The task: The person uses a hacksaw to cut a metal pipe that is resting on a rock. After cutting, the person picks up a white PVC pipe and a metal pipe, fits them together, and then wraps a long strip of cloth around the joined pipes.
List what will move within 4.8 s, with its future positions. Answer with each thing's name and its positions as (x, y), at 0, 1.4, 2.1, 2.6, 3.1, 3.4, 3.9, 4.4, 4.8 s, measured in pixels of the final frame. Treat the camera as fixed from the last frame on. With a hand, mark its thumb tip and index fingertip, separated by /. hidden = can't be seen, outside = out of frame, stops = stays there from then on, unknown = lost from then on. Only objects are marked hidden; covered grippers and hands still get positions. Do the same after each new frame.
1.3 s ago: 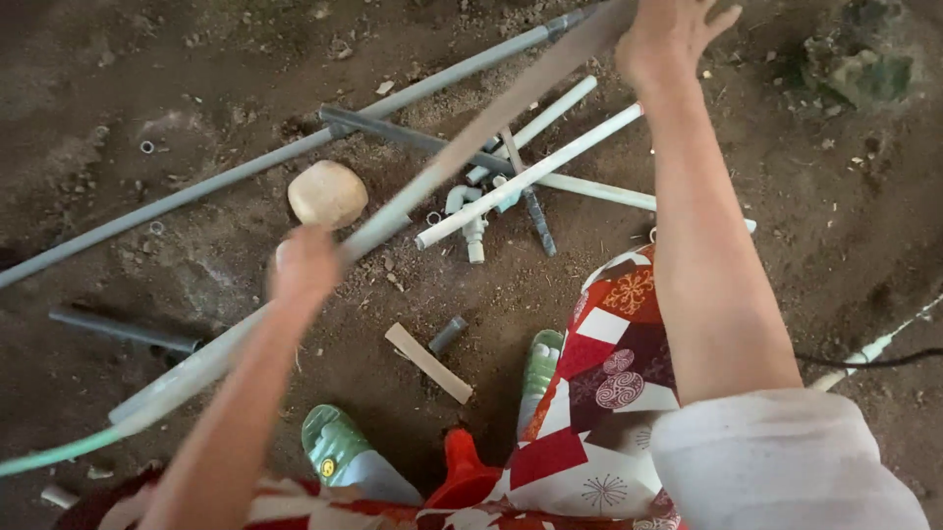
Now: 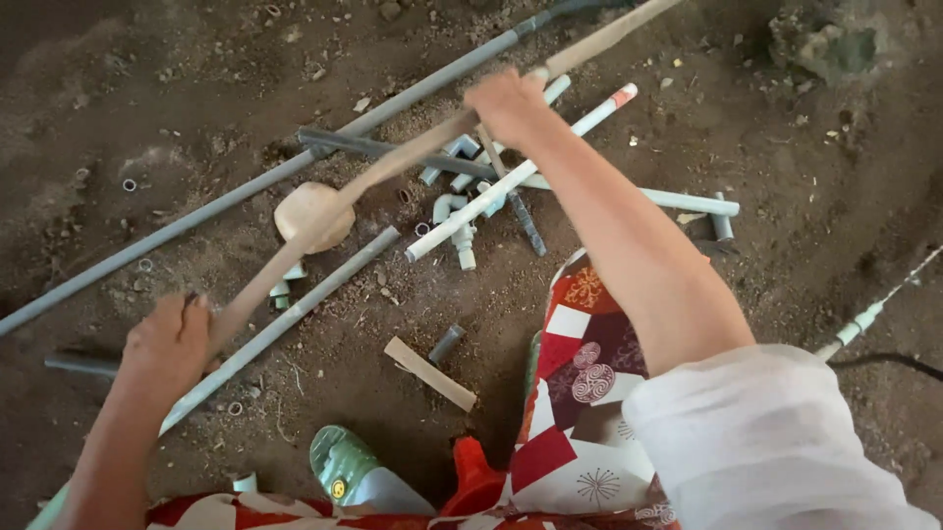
long beige pipe assembly with green and grey ends: (457, 125) (379, 180) (284, 241) (309, 212) (300, 250) (302, 233) (302, 242) (303, 230) (296, 208)
black wrapping strip: hidden hidden (127, 213) (251, 247) (262, 257) (269, 263) (272, 262) (275, 260) (315, 230)
left hand: (201, 310)/(201, 330) (108, 280)/(101, 287) (146, 213)/(149, 215) (275, 223)/(285, 230) (276, 235)/(287, 222) (310, 241)/(314, 237) (283, 230)/(281, 239) (311, 246)/(303, 230) (316, 241)/(317, 240)
right hand: (484, 122)/(481, 117) (399, 192)/(403, 175) (309, 238)/(316, 218) (324, 217)/(320, 197) (322, 254)/(282, 213) (324, 235)/(297, 214) (317, 246)/(284, 207) (322, 232)/(301, 214) (317, 217)/(297, 191)

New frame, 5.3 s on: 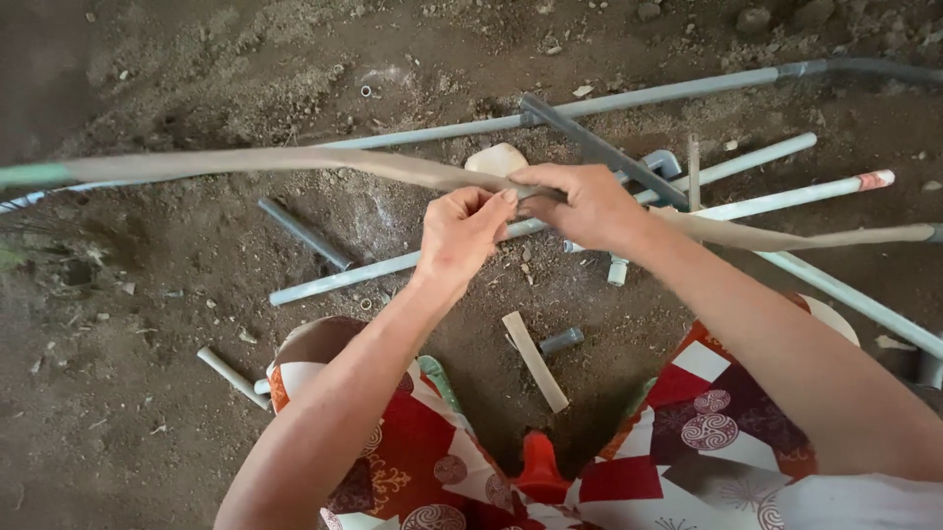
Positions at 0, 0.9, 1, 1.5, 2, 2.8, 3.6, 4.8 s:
long beige pipe assembly with green and grey ends: (516, 190) (517, 192) (515, 187) (522, 199) (527, 197) (532, 166) (512, 166) (509, 166)
black wrapping strip: (528, 193) (510, 165) (521, 177) (527, 178) (535, 194) (539, 169) (518, 168) (517, 163)
left hand: (512, 195)/(511, 212) (510, 190)/(516, 207) (499, 221)/(501, 241) (512, 169)/(521, 129) (519, 168)/(536, 165) (520, 180)/(520, 184) (510, 180)/(516, 188) (527, 179)/(525, 168)
right hand: (525, 208)/(509, 181) (524, 195)/(522, 191) (530, 193)/(531, 188) (552, 196)/(541, 196) (557, 214)/(542, 197) (555, 199)/(547, 155) (530, 182)/(529, 150) (538, 169)/(540, 150)

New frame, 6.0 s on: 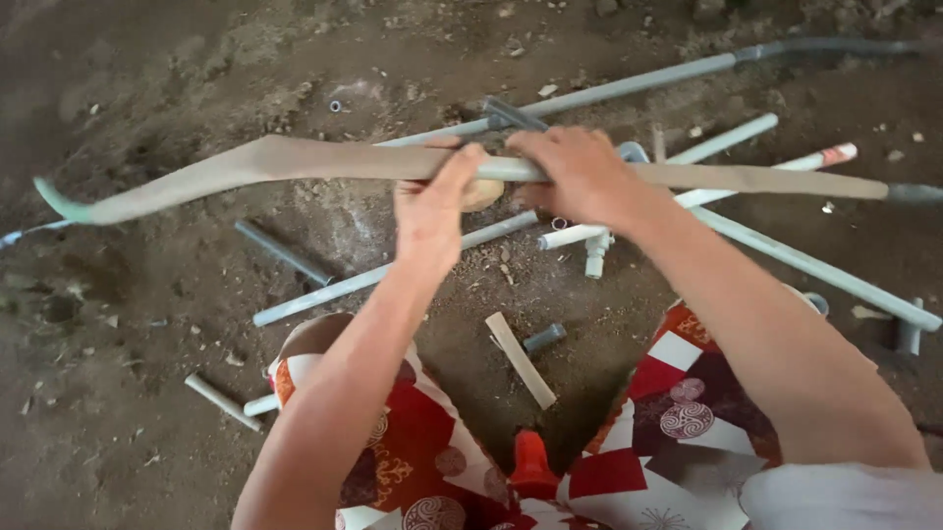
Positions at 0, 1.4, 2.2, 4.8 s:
long beige pipe assembly with green and grey ends: (479, 166) (453, 161) (476, 155) hidden
short grey-beige pipe: (222, 402) (222, 402) (222, 402) (218, 352)
left hand: (471, 150)/(454, 144) (459, 156)/(444, 139) (480, 169)/(470, 150) (269, 373)/(251, 371)
right hand: (528, 194)/(518, 146) (492, 156)/(494, 140) (485, 141)/(480, 145) unknown

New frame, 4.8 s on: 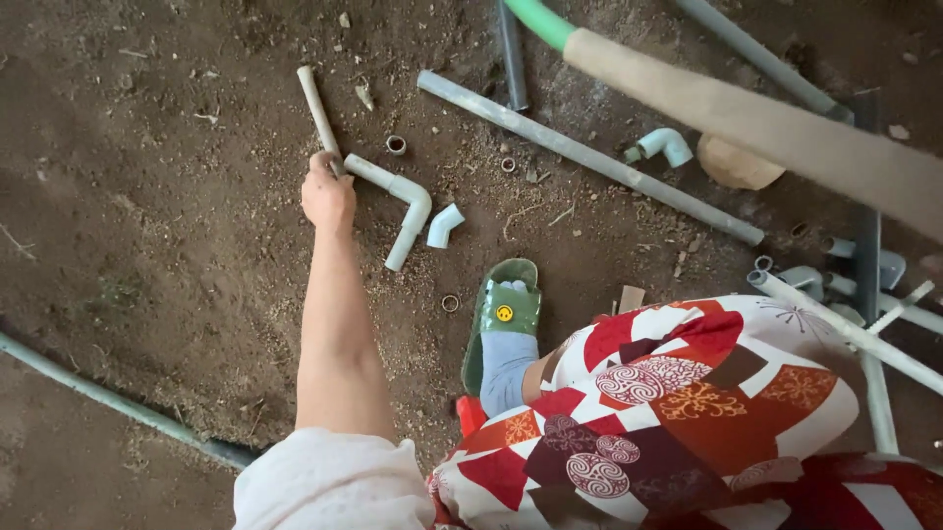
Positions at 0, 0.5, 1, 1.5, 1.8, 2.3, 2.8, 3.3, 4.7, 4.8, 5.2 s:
long beige pipe assembly with green and grey ends: hidden hidden (829, 160) (917, 306) (905, 370) outside outside outside outside outside outside
black wrapping strip: hidden hidden hidden (932, 317) (911, 376) outside outside outside outside outside outside
short grey-beige pipe: (320, 118) (451, 118) (575, 169) stops
L-shaped pale PVC pipe with elbow: (414, 197) (402, 193) (415, 193) (444, 299) outside stops
left hand: (347, 177)/(330, 160) (421, 200)/(396, 177) (430, 217)/(399, 208) (437, 199)/(445, 213) (551, 139)/(599, 150) (721, 150)/(726, 164) (926, 122)/(771, 92) (906, 152)/(800, 125) (889, 113)/(859, 117) (880, 108)/(844, 103) (853, 86)/(817, 99)

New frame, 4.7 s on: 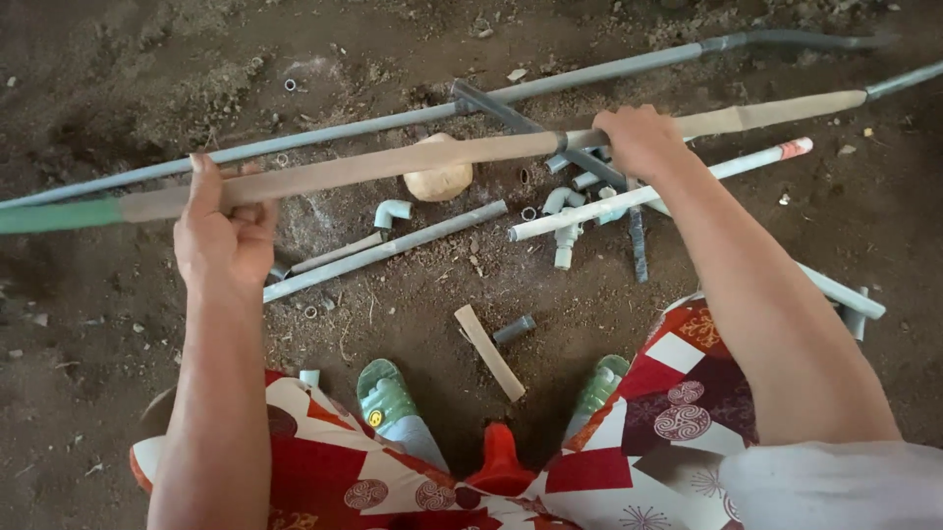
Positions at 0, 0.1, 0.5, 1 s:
right hand: (616, 154)/(607, 142) (615, 147)/(608, 141) (609, 154)/(597, 138) (610, 146)/(597, 125)

